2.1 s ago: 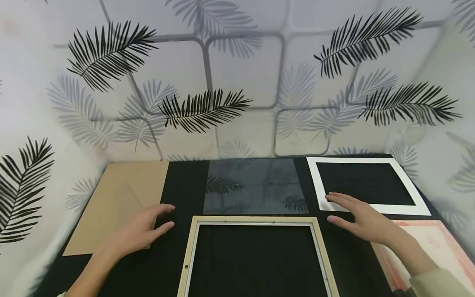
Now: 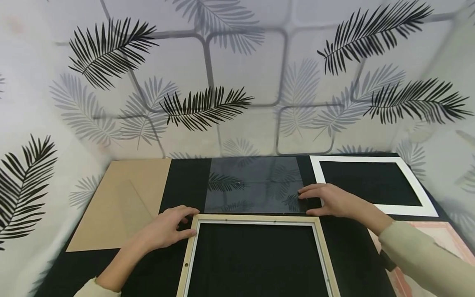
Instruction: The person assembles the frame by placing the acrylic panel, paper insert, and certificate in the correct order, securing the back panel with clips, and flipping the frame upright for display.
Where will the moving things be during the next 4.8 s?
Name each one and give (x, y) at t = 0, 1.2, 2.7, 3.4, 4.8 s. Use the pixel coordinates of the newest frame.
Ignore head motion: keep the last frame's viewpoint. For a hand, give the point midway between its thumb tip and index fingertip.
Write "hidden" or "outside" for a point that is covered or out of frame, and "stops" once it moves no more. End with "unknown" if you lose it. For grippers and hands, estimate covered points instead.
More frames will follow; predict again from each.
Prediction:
left hand: (203, 217) (202, 217) (203, 215) (203, 205) (206, 199)

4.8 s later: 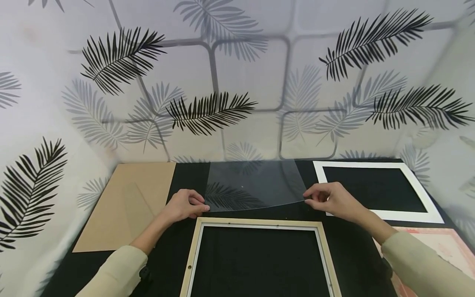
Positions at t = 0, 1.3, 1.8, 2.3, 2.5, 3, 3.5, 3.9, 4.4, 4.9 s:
clear acrylic sheet: (254, 185) (253, 185) (254, 183) (254, 165) (257, 166) (257, 167) (259, 181) (260, 185) (260, 198) (260, 205)
left hand: (210, 201) (209, 197) (206, 192) (203, 187) (206, 188) (205, 190) (207, 201) (207, 202) (206, 204) (204, 213)
right hand: (302, 197) (301, 200) (304, 197) (308, 186) (311, 181) (307, 187) (307, 197) (310, 199) (312, 209) (313, 217)

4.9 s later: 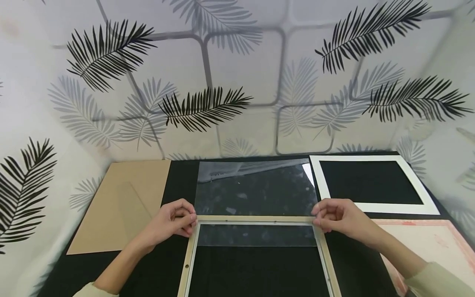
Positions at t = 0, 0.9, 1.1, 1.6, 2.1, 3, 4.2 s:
clear acrylic sheet: (257, 202) (258, 220) (258, 223) (257, 230) (256, 234) (256, 246) (256, 257)
left hand: (201, 211) (199, 223) (198, 226) (197, 229) (195, 232) (195, 240) (194, 251)
right hand: (310, 213) (313, 226) (313, 226) (312, 228) (312, 229) (314, 242) (317, 252)

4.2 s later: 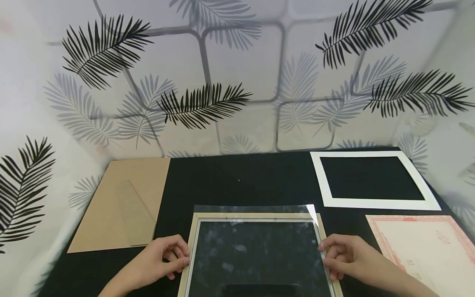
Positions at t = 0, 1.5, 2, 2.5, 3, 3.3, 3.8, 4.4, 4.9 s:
clear acrylic sheet: (257, 255) (258, 262) (257, 265) (257, 264) (257, 261) (257, 258) (257, 262) stops
left hand: (194, 249) (192, 262) (192, 261) (191, 260) (191, 258) stops
right hand: (317, 249) (319, 260) (320, 261) (319, 259) (318, 255) (320, 255) (321, 256) (323, 260) (320, 256)

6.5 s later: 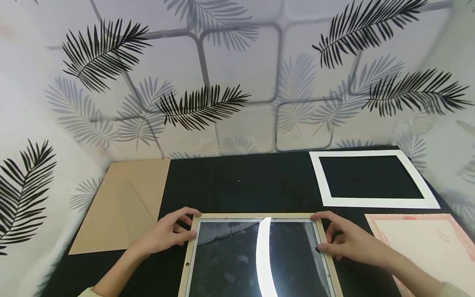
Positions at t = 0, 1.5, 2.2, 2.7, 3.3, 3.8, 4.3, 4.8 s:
right hand: (310, 226) (308, 226) (308, 226) (308, 225) (311, 223) (310, 222) (309, 220) (307, 216)

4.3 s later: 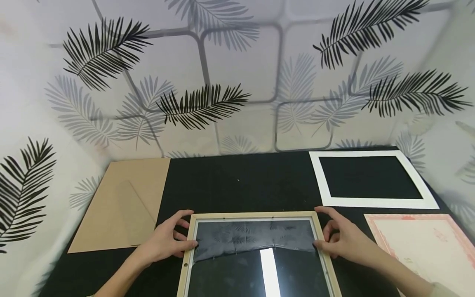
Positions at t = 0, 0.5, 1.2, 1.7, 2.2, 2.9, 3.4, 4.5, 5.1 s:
clear acrylic sheet: (256, 263) (254, 260) (250, 230) (249, 216) (246, 202) stops
light wooden picture frame: (256, 263) (254, 260) (250, 230) (249, 216) (246, 202) stops
left hand: (201, 221) (199, 217) (194, 189) (197, 181) (199, 171) (198, 170) (196, 175) (194, 216) (192, 219)
right hand: (309, 220) (307, 216) (299, 185) (294, 177) (290, 169) (286, 168) (288, 168) (337, 189) (348, 199)

